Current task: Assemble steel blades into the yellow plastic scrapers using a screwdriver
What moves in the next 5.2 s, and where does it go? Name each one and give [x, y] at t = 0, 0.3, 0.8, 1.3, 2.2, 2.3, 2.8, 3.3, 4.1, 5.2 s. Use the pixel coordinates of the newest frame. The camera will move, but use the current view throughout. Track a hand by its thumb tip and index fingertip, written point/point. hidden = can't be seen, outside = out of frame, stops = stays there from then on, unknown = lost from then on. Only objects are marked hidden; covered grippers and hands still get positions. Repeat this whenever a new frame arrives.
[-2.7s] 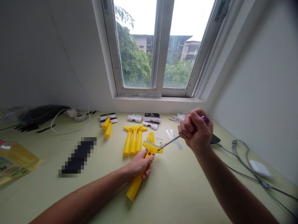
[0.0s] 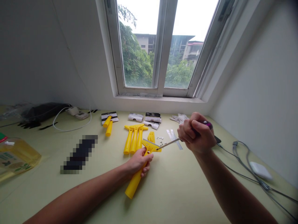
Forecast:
screwdriver with purple handle: [184, 137] [186, 133] [185, 134] [184, 137] [178, 132] [177, 135] [178, 133] [178, 130] [179, 131] [179, 135]
left hand: [156, 155]/[150, 155] [156, 154]/[150, 156] [156, 155]/[150, 156] [157, 156]/[151, 157] [155, 155]/[149, 156] [156, 156]/[150, 156] [154, 152]/[149, 155] [153, 151]/[149, 154] [152, 148]/[148, 152] [152, 150]/[149, 155]
right hand: [192, 122]/[198, 129] [195, 115]/[201, 125] [193, 117]/[200, 126] [189, 119]/[196, 129] [185, 124]/[188, 124] [187, 132]/[188, 129] [188, 122]/[188, 122] [186, 118]/[188, 116] [192, 129]/[190, 114] [190, 131]/[187, 120]

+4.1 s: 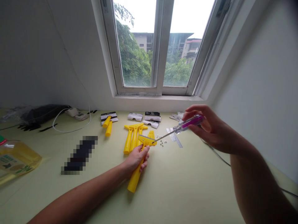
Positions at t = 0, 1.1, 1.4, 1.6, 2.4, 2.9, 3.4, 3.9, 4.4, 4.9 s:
screwdriver with purple handle: [178, 129] [177, 133] [177, 131] [176, 130] [172, 128] [171, 127] [171, 127] [173, 128] [183, 129] [179, 132]
steel scraper blade: [147, 138] [151, 141] [151, 141] [150, 141] [149, 140] [149, 141] [150, 140] [152, 142] [153, 144] [158, 149]
left hand: [151, 146]/[148, 151] [152, 149]/[148, 153] [152, 149]/[148, 154] [152, 149]/[149, 154] [152, 148]/[147, 153] [151, 148]/[147, 153] [151, 149]/[148, 152] [152, 151]/[149, 155] [153, 152]/[152, 156] [155, 158]/[154, 162]
right hand: [190, 127]/[188, 112] [188, 129]/[185, 118] [182, 120]/[189, 120] [185, 128]/[183, 126] [180, 115]/[180, 111] [181, 115]/[180, 106] [182, 116]/[180, 106] [178, 120]/[180, 112] [194, 114]/[199, 110] [192, 117]/[199, 114]

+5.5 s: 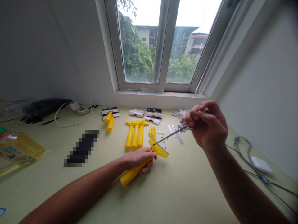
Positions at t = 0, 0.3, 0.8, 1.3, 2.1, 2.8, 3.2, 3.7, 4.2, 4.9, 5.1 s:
yellow plastic scraper handle: [141, 164] [141, 165] [141, 165] [141, 165] [141, 165] [141, 165] [141, 166] [141, 166] [142, 167] [145, 171] [145, 172]
screwdriver with purple handle: [183, 128] [183, 128] [182, 129] [183, 129] [182, 129] [181, 132] [181, 128] [181, 132] [176, 130] [169, 127] [167, 125]
steel scraper blade: [160, 146] [159, 146] [160, 147] [160, 146] [160, 146] [160, 147] [160, 147] [159, 146] [161, 150] [165, 154] [164, 153]
left hand: [157, 155]/[156, 158] [157, 155]/[155, 158] [156, 155]/[155, 158] [157, 155]/[155, 158] [158, 155]/[156, 158] [158, 158]/[154, 160] [158, 157]/[153, 159] [158, 157]/[153, 160] [160, 163]/[154, 163] [160, 166]/[153, 166] [160, 166]/[152, 166]
right hand: [198, 114]/[205, 111] [200, 113]/[207, 110] [198, 114]/[205, 111] [200, 114]/[205, 111] [199, 114]/[204, 112] [193, 130]/[189, 116] [192, 122]/[192, 118] [193, 125]/[187, 118] unknown

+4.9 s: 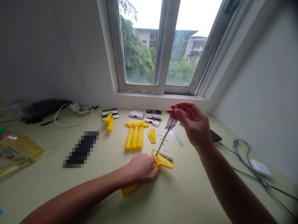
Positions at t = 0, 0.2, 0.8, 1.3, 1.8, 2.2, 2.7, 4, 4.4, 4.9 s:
screwdriver with purple handle: [168, 129] [166, 127] [163, 132] [163, 133] [167, 128] [181, 124] [179, 123] [187, 130] [176, 133] [173, 134]
left hand: [159, 168]/[152, 168] [159, 168]/[152, 168] [158, 167]/[151, 166] [158, 167]/[152, 166] [158, 167]/[151, 166] [156, 162]/[149, 163] [157, 161]/[149, 161] [157, 163]/[150, 163] [157, 165]/[151, 165] [158, 166]/[152, 165]
right hand: [176, 112]/[176, 107] [172, 111]/[171, 105] [169, 120]/[165, 108] [165, 124]/[163, 111] [169, 119]/[170, 104] [183, 113]/[185, 100] [168, 126]/[169, 119] [185, 112]/[190, 122] [179, 114]/[184, 123] [175, 116]/[181, 125]

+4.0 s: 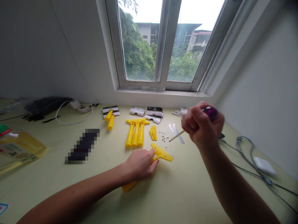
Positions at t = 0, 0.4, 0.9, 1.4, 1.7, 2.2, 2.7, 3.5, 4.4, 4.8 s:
screwdriver with purple handle: [189, 127] [178, 130] [175, 132] [166, 127] [167, 125] [168, 125] [168, 125] [160, 126] [162, 127] [202, 123]
left hand: [158, 160]/[150, 160] [158, 162]/[152, 162] [159, 163]/[152, 162] [159, 164]/[153, 163] [159, 164]/[153, 163] [160, 164]/[153, 163] [159, 164]/[152, 163] [158, 162]/[151, 162] [158, 161]/[151, 161] [156, 153]/[149, 155]
right hand: [188, 108]/[193, 119] [181, 110]/[187, 120] [177, 113]/[184, 122] [162, 115]/[165, 106] [167, 109]/[174, 111] [165, 106]/[168, 105] [165, 108]/[157, 94] [158, 116]/[155, 106] [171, 114]/[167, 99] [198, 107]/[195, 96]

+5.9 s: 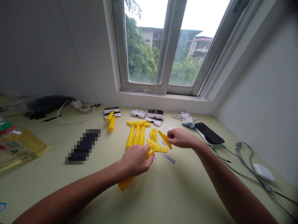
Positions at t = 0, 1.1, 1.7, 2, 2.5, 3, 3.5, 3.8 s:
yellow plastic scraper handle: [141, 162] [146, 177] [146, 179] [145, 179] [145, 179] [145, 179] [141, 163] [135, 157]
screwdriver with purple handle: [189, 141] [171, 124] [191, 150] [194, 152] [197, 153] [206, 146] [202, 148] [196, 153]
yellow plastic clamp plate: [165, 139] [152, 136] stops
steel scraper blade: [168, 157] [168, 157] [165, 155] [166, 155] [171, 158] [182, 136] [177, 134] [177, 134]
left hand: [154, 155]/[147, 157] [158, 173]/[151, 170] [159, 174]/[152, 172] [158, 174]/[152, 172] [158, 174]/[152, 173] [158, 175]/[152, 173] [154, 159]/[147, 159] [150, 149]/[143, 151]
right hand: [169, 140]/[171, 143] [158, 133]/[154, 133] [168, 155]/[169, 153] [168, 159]/[169, 156] [173, 161]/[174, 158] [181, 139]/[181, 137] [176, 145]/[176, 144] [170, 153]/[169, 150]

